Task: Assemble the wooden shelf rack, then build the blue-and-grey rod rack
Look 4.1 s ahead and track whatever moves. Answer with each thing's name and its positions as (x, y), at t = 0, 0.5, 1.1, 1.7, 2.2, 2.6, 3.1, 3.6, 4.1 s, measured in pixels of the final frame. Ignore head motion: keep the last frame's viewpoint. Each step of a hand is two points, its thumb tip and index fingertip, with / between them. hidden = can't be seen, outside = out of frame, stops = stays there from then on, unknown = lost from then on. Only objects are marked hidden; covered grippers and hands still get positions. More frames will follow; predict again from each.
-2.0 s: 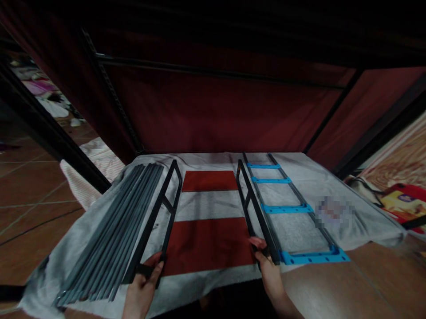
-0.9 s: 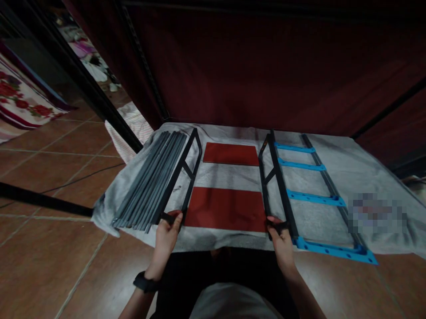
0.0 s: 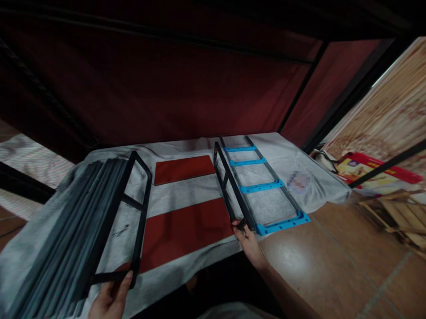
large red-brown wooden shelf board: (190, 230) (190, 230) (190, 230) (190, 230) (190, 230) (190, 230) (190, 230) (189, 230) (183, 235)
right hand: (234, 227)/(233, 224) (236, 230)/(235, 225) (236, 234)/(236, 232) (239, 230)/(239, 227) (238, 232)/(237, 229) (237, 233)/(237, 228) (204, 229)/(198, 222) (189, 209)/(194, 207) (182, 217)/(188, 214)

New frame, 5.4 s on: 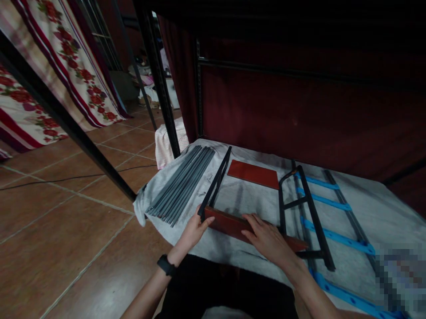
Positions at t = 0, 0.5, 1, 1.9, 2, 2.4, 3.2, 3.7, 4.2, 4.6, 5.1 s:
large red-brown wooden shelf board: (248, 232) (245, 233) (227, 231) (226, 231) (226, 232) (227, 232) (234, 235) (235, 237) (230, 238) (226, 237) (225, 237)
left hand: (212, 217)/(209, 205) (207, 221)/(207, 205) (197, 223)/(203, 223) stops
right hand: (244, 229)/(241, 220) (209, 219)/(199, 202) (210, 217)/(199, 207) stops

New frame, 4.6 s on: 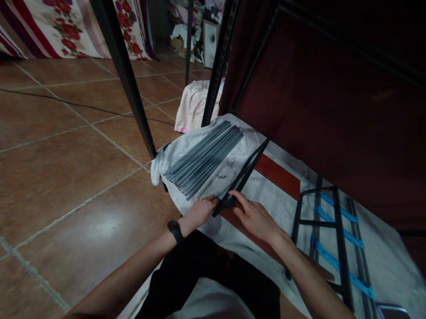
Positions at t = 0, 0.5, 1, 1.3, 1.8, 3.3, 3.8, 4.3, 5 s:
large red-brown wooden shelf board: (266, 246) (265, 246) (268, 241) (270, 241) (266, 243) (266, 244) (266, 244) (265, 245) (258, 242)
small metal screw: hidden hidden (225, 172) (223, 172) (224, 190) (226, 195) stops
left hand: (213, 207)/(216, 210) (213, 207)/(218, 209) (225, 177)/(225, 180) (224, 175)/(225, 177) (224, 190)/(221, 187) (228, 197)/(226, 194) stops
right hand: (237, 209)/(228, 193) (237, 208)/(229, 193) (237, 208)/(228, 193) (237, 208)/(228, 193) (236, 210)/(232, 187) (238, 212)/(231, 201) stops

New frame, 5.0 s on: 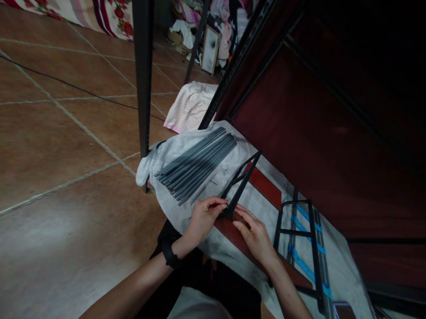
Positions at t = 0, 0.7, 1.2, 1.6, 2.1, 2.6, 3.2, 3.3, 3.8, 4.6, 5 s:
black metal side frame: (239, 181) (236, 180) (237, 181) (238, 181) (248, 183) (250, 189) (255, 188) (255, 188) (256, 187) (253, 187) (252, 187)
large red-brown wooden shelf board: (254, 253) (251, 252) (251, 253) (254, 252) (262, 255) (272, 259) stops
right hand: (237, 222)/(231, 210) (235, 223)/(231, 211) (237, 223)/(233, 214) (236, 221)/(235, 210) (235, 220)/(229, 203) (235, 218)/(230, 204) (235, 220)/(230, 204) (235, 220)/(230, 205) (236, 220)/(230, 207) (236, 220)/(231, 200) (235, 219)/(230, 200)

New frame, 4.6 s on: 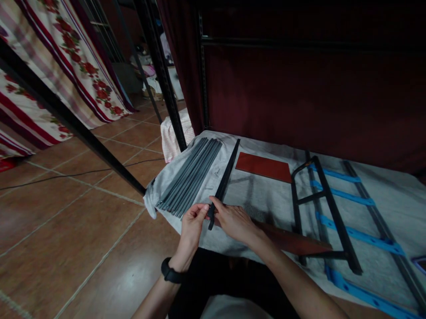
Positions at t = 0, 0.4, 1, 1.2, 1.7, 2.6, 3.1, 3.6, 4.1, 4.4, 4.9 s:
black metal side frame: (226, 179) (224, 179) (223, 180) (222, 181) (221, 183) stops
large red-brown wooden shelf board: (268, 235) (268, 236) (267, 237) (267, 238) (266, 238) (266, 239) (264, 240) (262, 241) (266, 240) stops
left hand: (209, 207)/(210, 207) (209, 206)/(211, 207) (208, 207)/(211, 207) (209, 209)/(210, 206) (210, 223)/(212, 225) (211, 225)/(210, 225) (211, 226)/(211, 224) (210, 227)/(210, 225) stops

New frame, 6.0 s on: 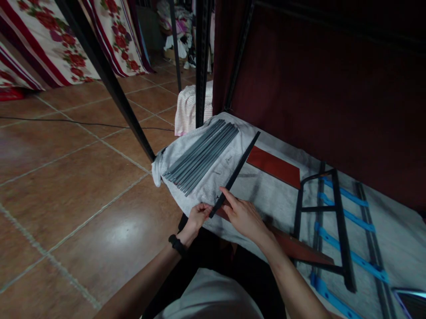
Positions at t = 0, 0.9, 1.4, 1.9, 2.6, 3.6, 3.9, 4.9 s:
left hand: (215, 208)/(212, 212) (222, 197)/(220, 198) (222, 197)/(220, 198) (222, 196)/(218, 200) (221, 198)/(217, 202) (220, 197)/(218, 202) (221, 197)/(218, 204) (222, 197)/(218, 205)
right hand: (226, 207)/(220, 188) (226, 206)/(220, 188) (226, 207)/(221, 187) (226, 207)/(221, 186) (227, 207)/(225, 205) stops

